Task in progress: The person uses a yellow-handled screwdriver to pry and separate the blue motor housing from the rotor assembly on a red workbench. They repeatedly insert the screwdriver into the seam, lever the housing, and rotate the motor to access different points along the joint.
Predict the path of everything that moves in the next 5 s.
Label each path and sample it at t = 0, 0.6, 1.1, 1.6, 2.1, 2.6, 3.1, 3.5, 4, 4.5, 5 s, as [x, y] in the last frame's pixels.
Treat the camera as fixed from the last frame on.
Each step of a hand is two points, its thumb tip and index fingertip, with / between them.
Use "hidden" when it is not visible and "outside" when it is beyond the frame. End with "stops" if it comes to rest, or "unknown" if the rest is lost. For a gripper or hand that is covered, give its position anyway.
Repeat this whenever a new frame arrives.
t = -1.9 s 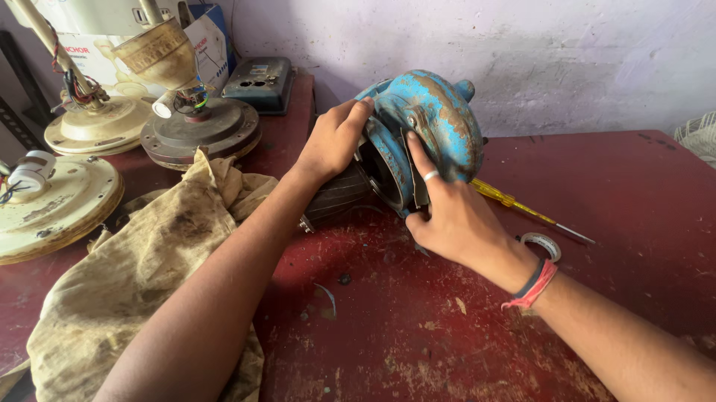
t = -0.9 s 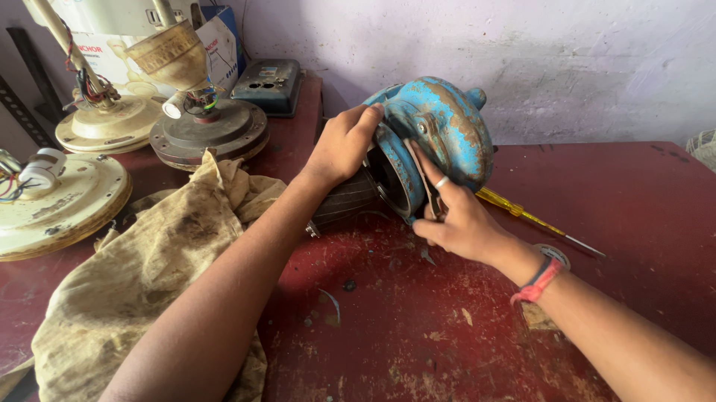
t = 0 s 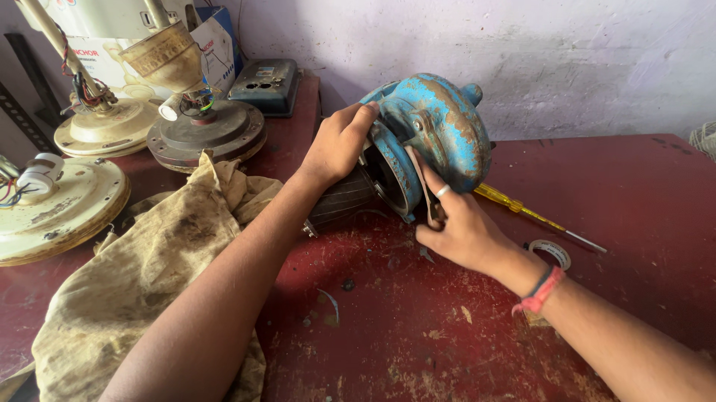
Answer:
right hand: [421, 228]/[415, 147] [442, 217]/[427, 142] [431, 213]/[427, 133] [426, 223]/[426, 139] [423, 233]/[428, 149] [410, 215]/[419, 132] [408, 232]/[433, 149] [402, 238]/[433, 152] [396, 229]/[430, 147] [388, 217]/[427, 138] [398, 224]/[430, 143]

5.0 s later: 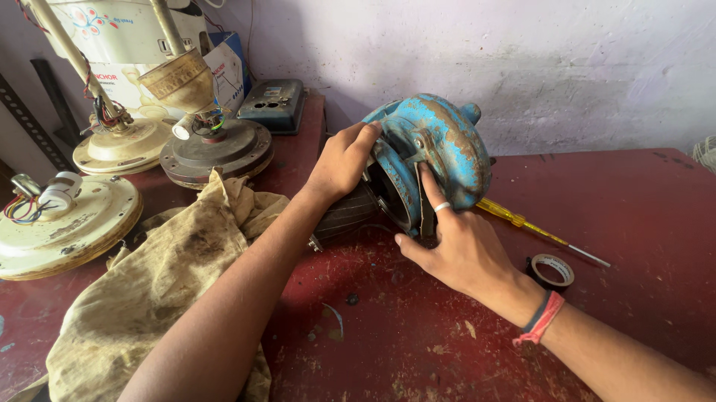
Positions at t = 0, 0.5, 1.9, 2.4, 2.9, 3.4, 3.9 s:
yellow-handled screwdriver: [533, 227] [533, 227] [533, 227] [531, 229] [658, 80] [484, 71] [464, 88]
green sandpaper strip: [425, 207] [424, 203] [409, 308] stops
right hand: [401, 239]/[430, 159] [396, 232]/[425, 150] [518, 173]/[533, 177] [535, 239]/[547, 237] [661, 100]/[643, 107] [459, 102]/[459, 88] [435, 125]/[440, 111]

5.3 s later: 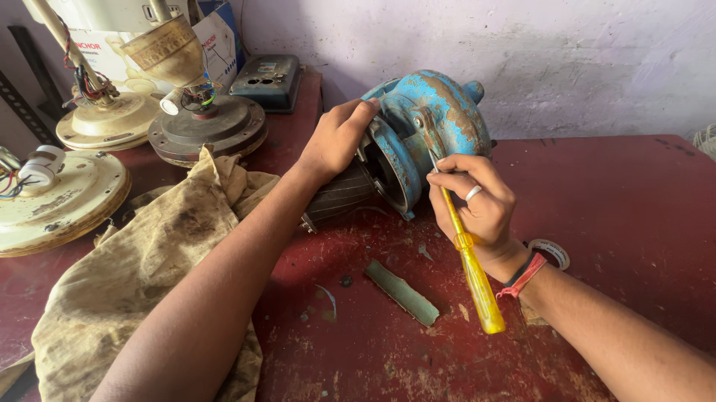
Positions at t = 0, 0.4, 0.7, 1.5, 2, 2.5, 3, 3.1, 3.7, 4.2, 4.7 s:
yellow-handled screwdriver: [464, 240] [469, 241] [451, 240] [459, 233] [468, 232] [467, 233] [467, 234] [466, 232] [466, 240] [484, 232] [462, 233]
right hand: [435, 180]/[434, 173] [431, 180]/[435, 173] [428, 184]/[425, 174] [432, 179]/[431, 176] [435, 177]/[434, 176] [436, 177]/[438, 179] [437, 178]/[437, 181] [438, 177]/[438, 180] [436, 189]/[436, 181] [449, 181]/[453, 177] [436, 182]/[439, 171]

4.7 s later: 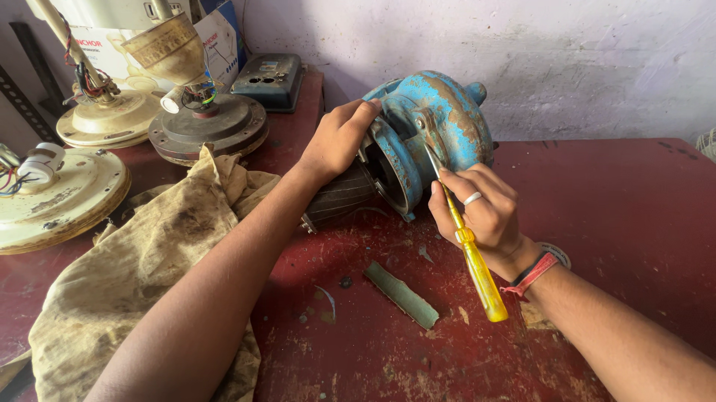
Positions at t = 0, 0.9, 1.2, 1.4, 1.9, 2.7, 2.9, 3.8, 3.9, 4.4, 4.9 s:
yellow-handled screwdriver: [464, 234] [463, 226] [458, 224] [463, 228] [475, 238] [452, 231] [451, 245] [451, 244] [448, 244] [454, 231] [472, 241]
right hand: [438, 182]/[441, 172] [434, 181]/[439, 173] [434, 176]/[442, 173] [436, 176]/[443, 173] [442, 179]/[448, 177] [428, 179]/[436, 179] [426, 182]/[432, 182] [424, 188]/[430, 186] [423, 188]/[429, 186] [423, 184]/[431, 183] [431, 187]/[436, 187]

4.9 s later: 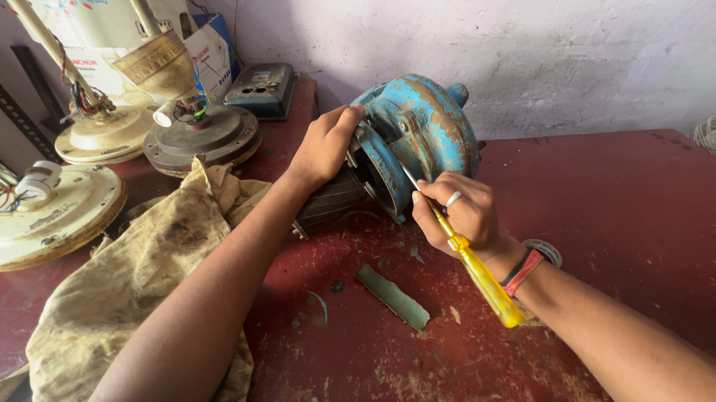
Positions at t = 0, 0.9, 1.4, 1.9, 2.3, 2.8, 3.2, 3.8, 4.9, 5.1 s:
yellow-handled screwdriver: [459, 242] [435, 247] [429, 229] [486, 209] [448, 238] [450, 236] [500, 207] [374, 25] [350, 66] [354, 64]
left hand: [355, 107]/[357, 126] [355, 106]/[360, 125] [354, 107]/[359, 126] [354, 103]/[359, 119] [355, 101]/[361, 112] [445, 152]/[433, 161] [420, 183]/[450, 164] [376, 90]/[383, 89] [385, 111]/[386, 109] [386, 109]/[385, 107]
right hand: [415, 190]/[420, 190] [409, 193]/[416, 191] [405, 181]/[414, 181] [430, 168]/[431, 176] [415, 186]/[421, 181] [409, 202]/[433, 193] [442, 165]/[443, 185] [502, 24]/[496, 54] [477, 136]/[483, 145] [480, 139]/[483, 143]

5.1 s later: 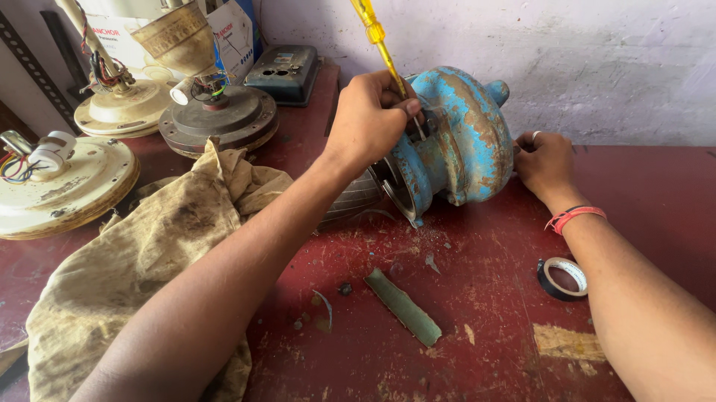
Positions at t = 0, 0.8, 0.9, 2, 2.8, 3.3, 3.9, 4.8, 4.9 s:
yellow-handled screwdriver: [383, 49] [387, 49] [379, 48] [394, 47] [434, 40] [523, 41] [498, 245] [516, 224] [512, 224]
left hand: [413, 102]/[412, 100] [414, 105]/[414, 102] [416, 101]/[415, 97] [417, 106]/[417, 102] [449, 103]/[451, 115] [403, 100]/[412, 83] [378, 107]/[396, 89] stops
right hand: [511, 142]/[513, 146] [512, 142]/[514, 148] [513, 141]/[514, 148] [509, 140]/[514, 149] [518, 56]/[505, 64] [463, 91]/[461, 87] [445, 190]/[463, 194] [456, 181]/[469, 183] [454, 184]/[468, 186]

